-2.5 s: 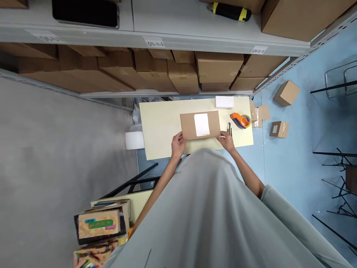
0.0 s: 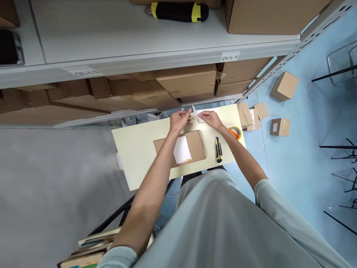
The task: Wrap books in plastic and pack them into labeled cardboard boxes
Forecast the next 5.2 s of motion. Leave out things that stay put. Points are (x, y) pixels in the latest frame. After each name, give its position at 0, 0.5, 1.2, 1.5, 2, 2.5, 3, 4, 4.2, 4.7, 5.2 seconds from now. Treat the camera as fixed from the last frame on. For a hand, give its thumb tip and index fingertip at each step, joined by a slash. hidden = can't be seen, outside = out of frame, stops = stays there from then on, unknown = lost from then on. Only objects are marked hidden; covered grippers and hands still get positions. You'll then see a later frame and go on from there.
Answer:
white shipping label: (194, 114) (186, 117) (171, 124) (157, 162) (148, 209) (113, 250) (127, 235) (128, 236) (131, 236) (134, 257) (160, 226)
left hand: (192, 106)/(189, 114) (182, 113)/(181, 116) (169, 119)/(169, 125) (152, 157)/(155, 156) (154, 193)/(164, 173) (136, 207)/(148, 183) (141, 199)/(141, 175) (141, 201)/(142, 174) (148, 201)/(144, 174) (163, 230)/(170, 209) (170, 202)/(174, 195)
right hand: (198, 114)/(197, 118) (197, 111)/(199, 119) (199, 112)/(200, 117) (191, 114)/(193, 124) (177, 192)/(188, 182) (153, 244)/(169, 221) (171, 218)/(181, 205) (161, 229)/(179, 214) (162, 226)/(176, 217) (166, 216)/(173, 213) (180, 200)/(185, 199)

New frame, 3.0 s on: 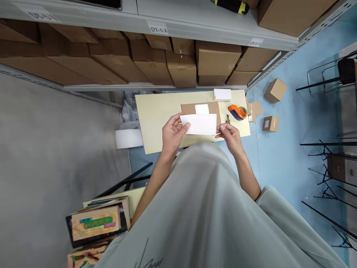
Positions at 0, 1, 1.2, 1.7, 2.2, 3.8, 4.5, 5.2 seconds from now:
white shipping label: (199, 124) (201, 122) (203, 123) (210, 128) (217, 123) (78, 157) (178, 110) (208, 110)
left hand: (191, 123)/(184, 114) (193, 121)/(185, 112) (198, 123)/(188, 112) (218, 128)/(214, 128) (218, 118)/(214, 124) (67, 164)/(85, 165) (175, 127)/(177, 128) (205, 123)/(205, 117)
right hand: (220, 126)/(218, 131) (214, 131)/(218, 135) (213, 132)/(217, 135) (213, 129)/(215, 132) (219, 126)/(221, 128) unknown

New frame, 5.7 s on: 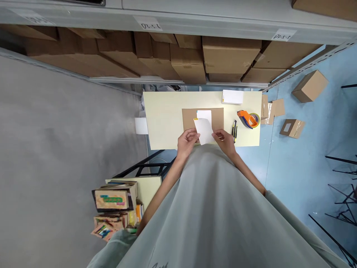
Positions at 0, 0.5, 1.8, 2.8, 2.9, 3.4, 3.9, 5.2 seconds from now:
sealed brown cardboard box: (203, 121) (203, 121) (203, 121) (203, 121) (203, 121) (203, 121) (204, 123) (195, 123)
white shipping label: (204, 131) (204, 124) (205, 122) (205, 123) (205, 123) (205, 123) (205, 122) (197, 123)
left hand: (201, 134)/(196, 130) (200, 126)/(195, 123) (201, 132)/(201, 121) (200, 137)/(203, 125) (200, 138)/(204, 127) (202, 126)/(199, 113) (193, 138)/(190, 130) (181, 132)/(178, 128)
right hand: (212, 133)/(213, 136) (211, 126)/(213, 131) (210, 133)/(208, 127) (209, 137)/(208, 127) (209, 136)/(208, 125) (207, 122)/(210, 111) (217, 135)/(221, 124) (215, 130)/(218, 123)

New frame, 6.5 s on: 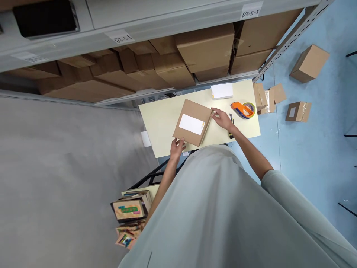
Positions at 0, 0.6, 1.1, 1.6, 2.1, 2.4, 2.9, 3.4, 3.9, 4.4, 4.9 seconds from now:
sealed brown cardboard box: (193, 123) (191, 121) (190, 122) (191, 122) (189, 116) (192, 113) (188, 114) (188, 124) (191, 125) (188, 123) (191, 122)
white shipping label: (192, 124) (190, 121) (189, 123) (189, 122) (188, 116) (192, 112) (188, 113) (189, 118) (191, 124) (192, 130) (192, 121)
left hand: (182, 137)/(178, 136) (178, 123)/(173, 121) (178, 130)/(170, 128) (177, 126)/(171, 124) unknown
right hand: (211, 115)/(209, 109) (212, 135)/(212, 132) (212, 115)/(211, 109) (212, 119)/(213, 119) (201, 136)/(206, 136) (206, 114)/(210, 113) (208, 109)/(208, 103) (206, 110)/(209, 112) (214, 130)/(213, 120) (207, 125)/(208, 118) (208, 124)/(210, 117)

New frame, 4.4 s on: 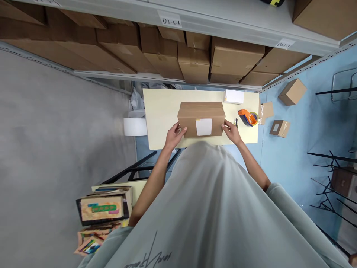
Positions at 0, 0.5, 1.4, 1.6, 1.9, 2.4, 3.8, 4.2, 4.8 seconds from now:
sealed brown cardboard box: (201, 120) (202, 120) (204, 122) (203, 123) (203, 124) (196, 116) (209, 118) (206, 116) (215, 130)
white shipping label: (204, 127) (204, 119) (205, 134) (205, 135) (205, 136) hidden hidden (206, 121) (213, 132)
left hand: (187, 128)/(184, 122) (188, 126)/(184, 120) (185, 120)/(184, 118) (185, 123)/(183, 120) (187, 124)/(184, 122) (191, 125)/(188, 116) (193, 119)/(190, 116) (188, 128)/(181, 122) (194, 137)/(193, 125)
right hand: (221, 125)/(219, 119) (219, 124)/(219, 118) (222, 119)/(225, 127) (222, 122)/(223, 129) (222, 124)/(222, 129) unknown

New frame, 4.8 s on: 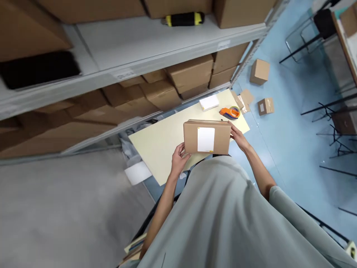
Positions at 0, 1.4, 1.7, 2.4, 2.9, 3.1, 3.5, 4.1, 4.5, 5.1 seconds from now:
sealed brown cardboard box: (207, 137) (266, 91) (272, 90) stops
white shipping label: (206, 139) (270, 89) (274, 91) stops
tan book with green title: (142, 258) (142, 258) (142, 258) (142, 258) (142, 258) (142, 258) (142, 258) (142, 259) (147, 249) (174, 196)
left hand: (192, 152)/(186, 142) (264, 85)/(262, 82) (256, 104)/(250, 103) (219, 174)/(211, 171) (200, 264)/(194, 255) outside/(188, 267) outside (150, 260)/(150, 259) (149, 255)/(155, 243) (163, 211)/(160, 193)
right hand: (228, 129)/(226, 121) (268, 102)/(265, 103) (263, 103)/(262, 105) (231, 144)/(224, 142) (188, 260)/(186, 239) outside/(177, 255) outside/(148, 260) (150, 245)/(149, 244) (146, 256)/(155, 236) (186, 202)/(187, 187)

